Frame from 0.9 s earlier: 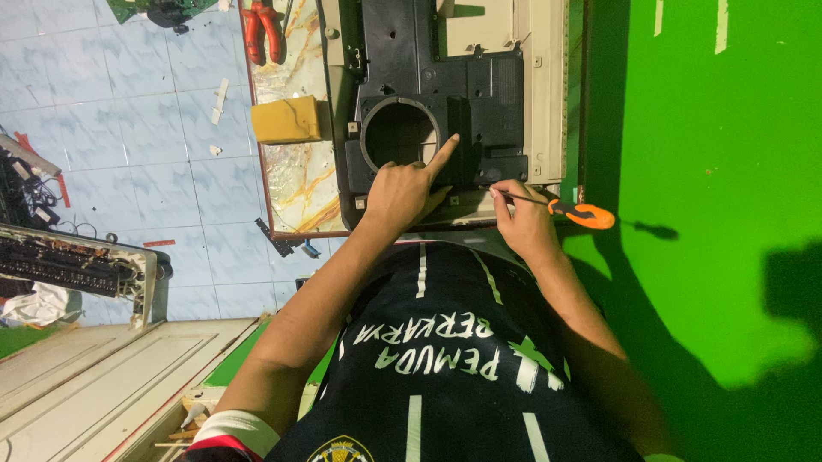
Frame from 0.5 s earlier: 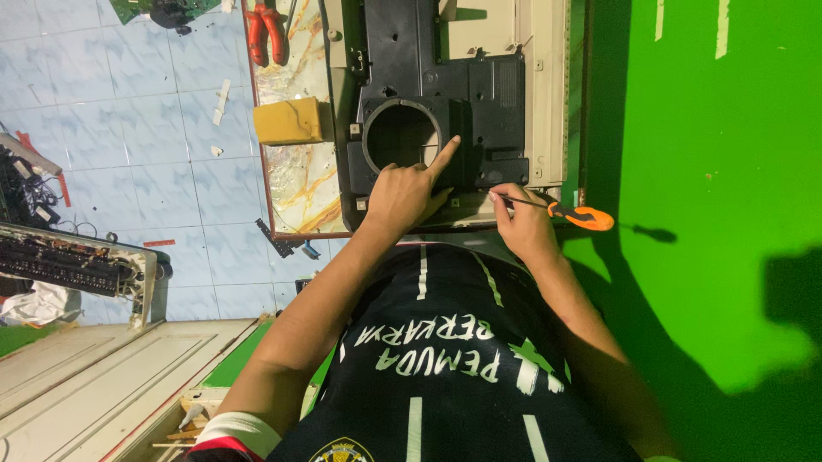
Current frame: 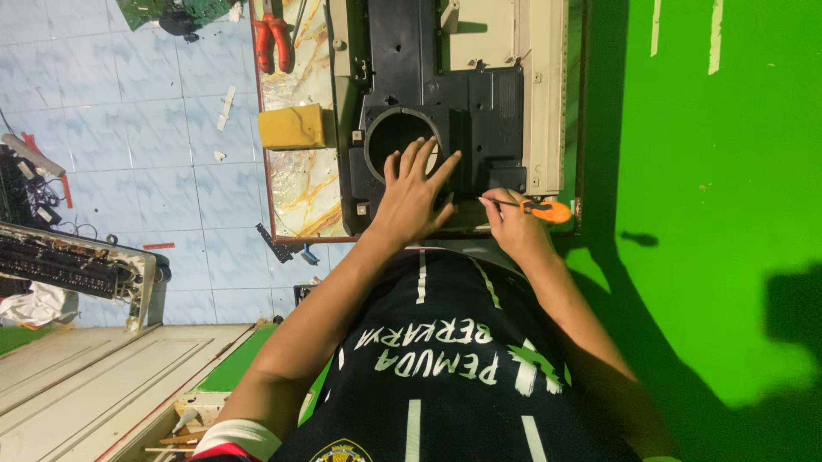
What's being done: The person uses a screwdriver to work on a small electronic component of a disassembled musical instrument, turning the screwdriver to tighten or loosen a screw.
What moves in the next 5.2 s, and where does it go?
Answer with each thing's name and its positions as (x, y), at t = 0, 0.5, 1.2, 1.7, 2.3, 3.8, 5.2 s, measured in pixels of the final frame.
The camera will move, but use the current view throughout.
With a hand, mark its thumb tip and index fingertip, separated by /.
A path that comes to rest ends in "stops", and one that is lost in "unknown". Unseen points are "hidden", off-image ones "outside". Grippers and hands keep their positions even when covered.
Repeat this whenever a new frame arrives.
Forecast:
orange and black screwdriver: (536, 209) (532, 202) (519, 204) (520, 208) (513, 205) (509, 214) (514, 220)
left hand: (450, 206)/(457, 150) (515, 228)/(525, 174) (508, 220)/(522, 190) (508, 218)/(515, 186) (506, 217)/(514, 187) (502, 234)/(505, 195) (507, 232)/(519, 215)
right hand: (484, 199)/(487, 196) (479, 203)/(477, 191) (549, 203)/(544, 172) (516, 216)/(521, 194) (520, 210)/(512, 191) (512, 221)/(506, 204) (520, 224)/(507, 210)

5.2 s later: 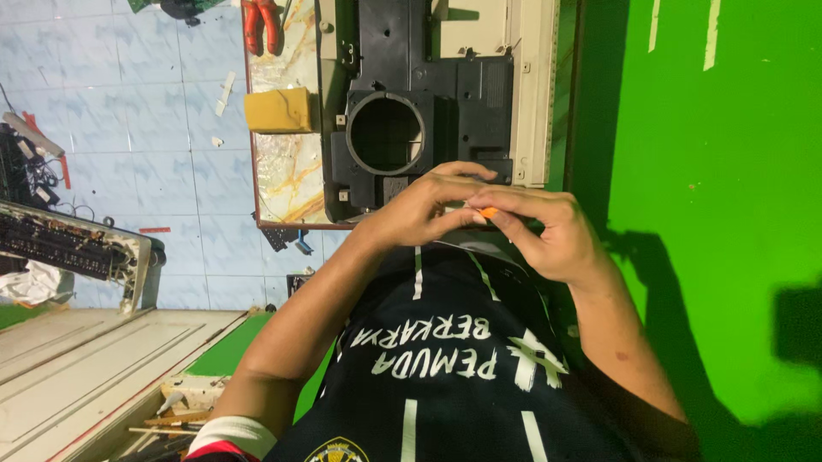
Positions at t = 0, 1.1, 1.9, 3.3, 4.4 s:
orange and black screwdriver: (487, 212) (489, 203) (483, 201) (479, 204) (367, 140)
left hand: (481, 224)/(494, 208) (478, 208)/(487, 190) (475, 210)/(488, 190) (477, 209)/(485, 198) (425, 170)/(432, 162)
right hand: (491, 215)/(478, 200) (491, 206)/(472, 192) (475, 208)/(474, 189) (485, 208)/(472, 195) (468, 197)/(462, 192)

